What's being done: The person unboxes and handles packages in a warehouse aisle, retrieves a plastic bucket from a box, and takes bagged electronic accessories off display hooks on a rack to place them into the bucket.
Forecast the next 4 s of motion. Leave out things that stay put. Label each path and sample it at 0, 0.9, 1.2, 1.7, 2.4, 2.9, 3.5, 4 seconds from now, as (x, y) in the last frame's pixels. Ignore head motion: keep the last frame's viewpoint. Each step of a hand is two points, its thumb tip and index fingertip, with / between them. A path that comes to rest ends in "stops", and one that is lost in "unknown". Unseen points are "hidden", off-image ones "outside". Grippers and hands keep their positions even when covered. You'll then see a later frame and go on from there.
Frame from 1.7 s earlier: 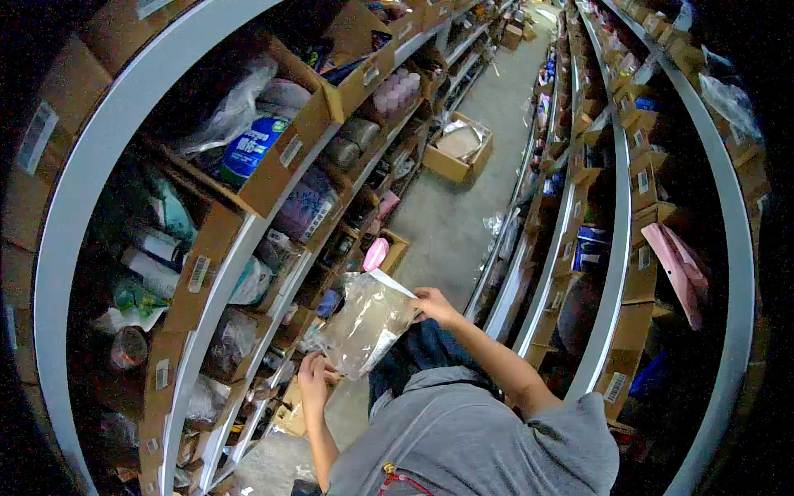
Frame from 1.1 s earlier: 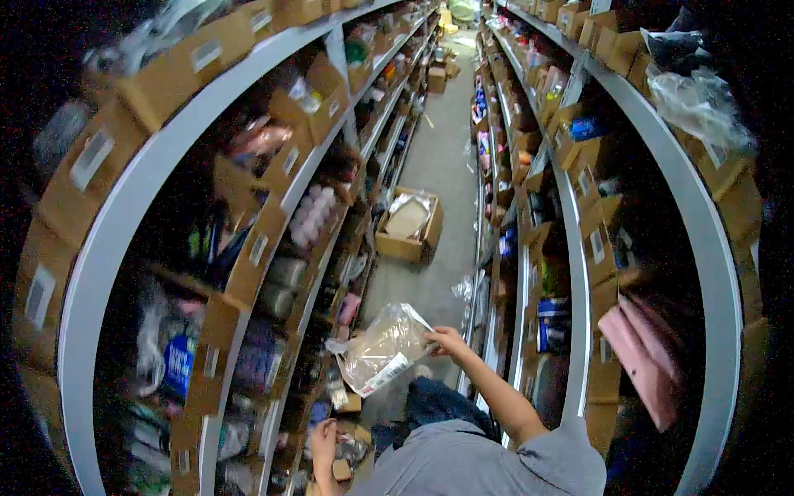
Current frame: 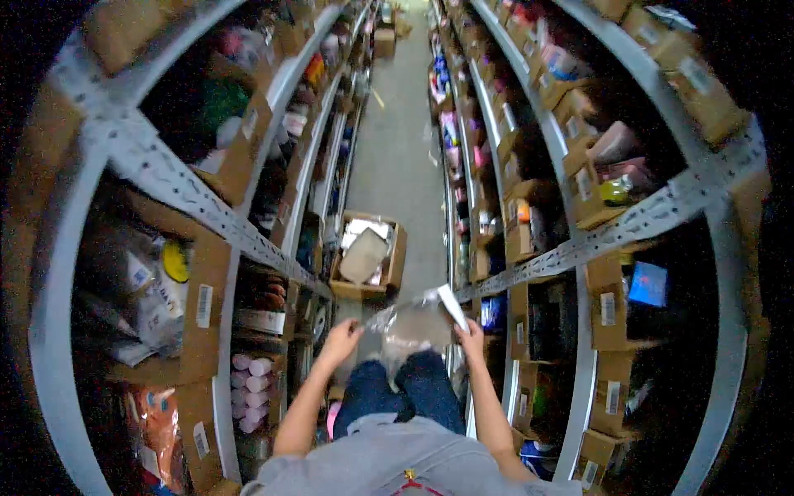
clear-wrapped beige package with white header: (409, 332) (419, 267) (424, 279) (419, 245) (461, 196) (468, 202) (456, 97) (432, 54)
clear-wrapped beige package with white header: (363, 255) (363, 255) (361, 251) (386, 217) (445, 165) (459, 170) (453, 78) (435, 44)
left hand: (361, 330)/(355, 320) (379, 237)/(378, 236) (376, 244)/(375, 242) (394, 224)/(394, 219) (457, 190)/(453, 170) (463, 183)/(468, 173) (440, 90)/(449, 81) (410, 35)/(410, 29)
right hand: (454, 325)/(459, 320) (447, 272)/(452, 269) (452, 283)/(456, 284) (449, 251)/(448, 241) (483, 186)/(490, 148) (486, 190)/(491, 167) (471, 111)/(474, 89) (451, 58)/(451, 48)

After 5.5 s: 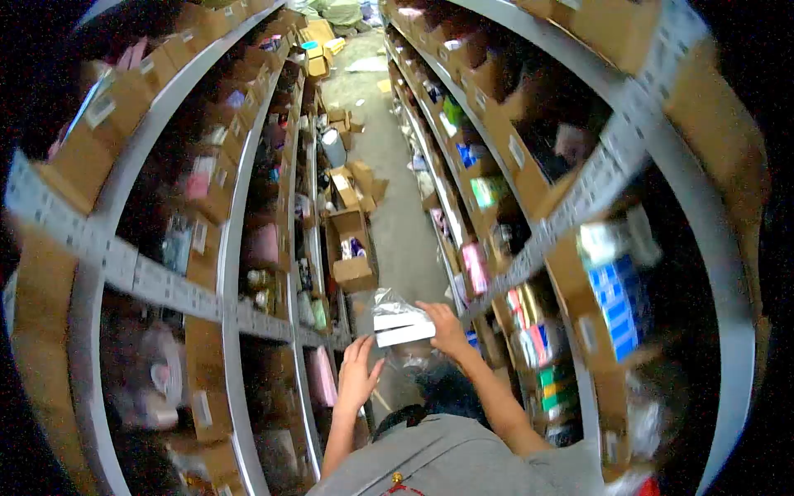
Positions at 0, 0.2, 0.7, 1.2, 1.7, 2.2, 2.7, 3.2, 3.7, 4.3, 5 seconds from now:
clear-wrapped beige package with white header: (407, 341) (392, 265) (362, 162) (373, 106) (364, 72) (349, 40) (346, 35) (350, 27) (348, 23) (360, 22) (386, 33)
clear-wrapped beige package with white header: (399, 317) (383, 246) (355, 154) (370, 102) (361, 69) (348, 39) (344, 34) (349, 26) (348, 23) (359, 23) (387, 33)
left hand: (382, 361)/(371, 338) (372, 277)/(356, 246) (358, 176)/(349, 151) (367, 113)/(365, 102) (357, 76)/(358, 67) (345, 43)/(346, 39) (341, 35)/(342, 32) (346, 26)/(346, 25) (345, 24)/(347, 23) (360, 21)/(361, 19) (355, 39)/(354, 40)
right hand: (436, 333)/(420, 304) (421, 262)/(403, 233) (384, 162)/(369, 143) (388, 106)/(377, 93) (377, 76)/(369, 63) (358, 41)/(355, 34) (354, 35)/(350, 32) (358, 27)/(354, 26) (351, 23)/(352, 20) (364, 24)/(366, 23) (390, 29)/(394, 29)

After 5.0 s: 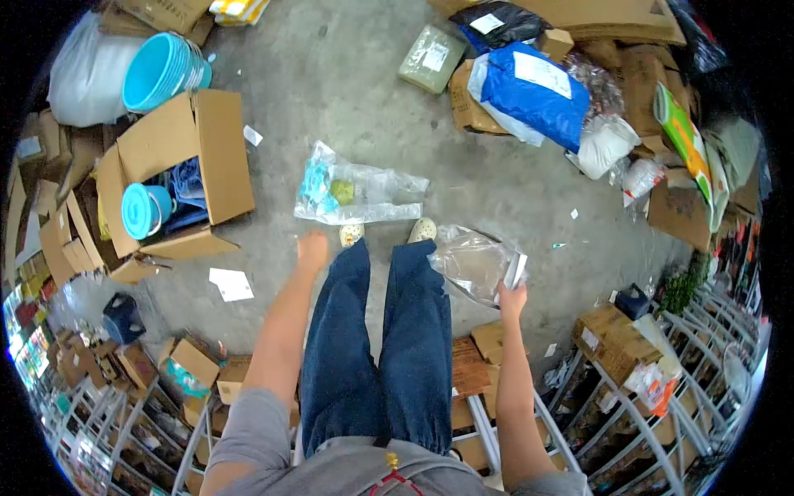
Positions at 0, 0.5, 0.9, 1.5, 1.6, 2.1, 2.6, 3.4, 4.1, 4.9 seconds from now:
clear-wrapped beige package with white header: (478, 267) (455, 219) (439, 211) (414, 224) (408, 226) (400, 216) (362, 204) (382, 200) (359, 204) (347, 179)
clear-wrapped beige package with white header: (480, 259) (458, 211) (442, 203) (415, 216) (410, 219) (402, 209) (363, 196) (366, 187) (353, 198) (343, 175)
translucent plastic bag with blue and yellow items: (356, 191) (362, 189) (356, 197) (360, 185) (358, 182) (361, 186) (335, 190) (368, 165) (357, 201) (345, 187)
left hand: (325, 253)/(321, 244) (394, 211)/(393, 208) (394, 200)/(392, 195) (370, 209)/(369, 207) (364, 208)/(364, 205) (342, 210)/(341, 207) (349, 229)/(353, 220) (290, 196)/(292, 187) (327, 214)/(330, 206) (306, 190)/(309, 184)
right hand: (500, 284)/(514, 284) (473, 216)/(483, 214) (458, 205)/(465, 202) (444, 211)/(444, 206) (438, 215)/(437, 209) (425, 215)/(427, 209) (373, 203)/(383, 201) (399, 203)/(399, 200) (359, 200)/(375, 194) (410, 228)/(414, 229)

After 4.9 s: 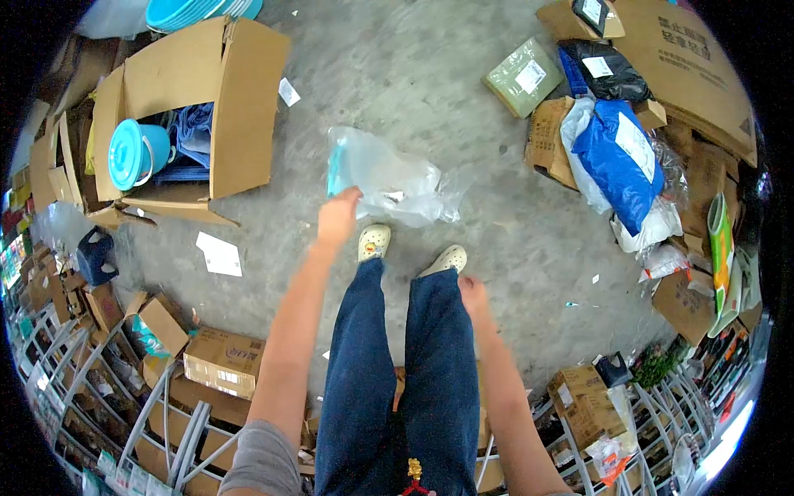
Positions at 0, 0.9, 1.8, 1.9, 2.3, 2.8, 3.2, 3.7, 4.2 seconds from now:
left hand: (353, 201)/(358, 193) (256, 363)/(243, 347) outside outside outside outside outside outside outside
right hand: (460, 278)/(462, 278) (521, 367)/(519, 367) outside/(349, 495) outside outside outside outside outside outside

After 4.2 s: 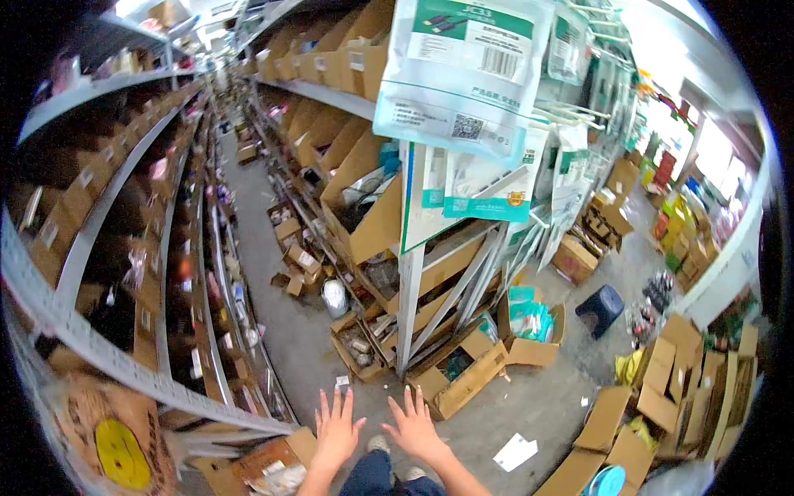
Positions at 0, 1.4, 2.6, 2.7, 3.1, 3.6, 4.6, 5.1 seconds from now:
left hand: (364, 422)/(349, 393) (513, 370)/(504, 344) (519, 364)/(515, 341) (526, 367)/(524, 346) (561, 381)/(564, 363) (569, 427)/(569, 415) (570, 438)/(566, 426) (585, 437)/(580, 426)
right hand: (383, 424)/(393, 397) (523, 368)/(526, 346) (540, 387)/(546, 372) (547, 398)/(554, 388) (570, 441)/(575, 441) (592, 484)/(585, 488) (603, 461)/(598, 464) (590, 495)/outside

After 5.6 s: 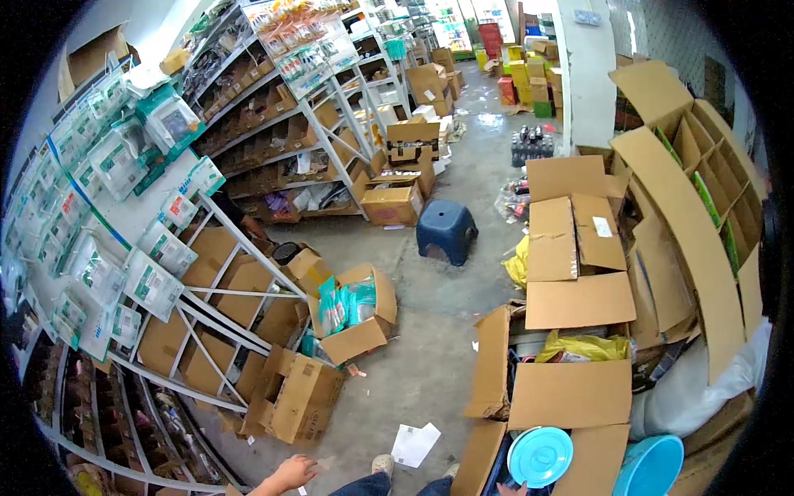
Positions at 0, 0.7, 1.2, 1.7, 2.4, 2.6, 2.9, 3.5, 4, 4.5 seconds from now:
small light-blue plastic bucket: (533, 464) (535, 465) (538, 472) (404, 465) outside outside outside outside outside outside
round light-blue bucket lid: (541, 456) (544, 456) (541, 463) (393, 459) outside outside outside outside outside outside
left hand: (317, 473)/(314, 464) (327, 482)/(325, 474) outside/(323, 489) outside/(302, 490) outside outside outside outside outside outside
right hand: (522, 477)/(510, 477) (534, 479)/(525, 480) (523, 485)/(526, 483) (438, 479)/(448, 473) outside outside outside outside outside outside

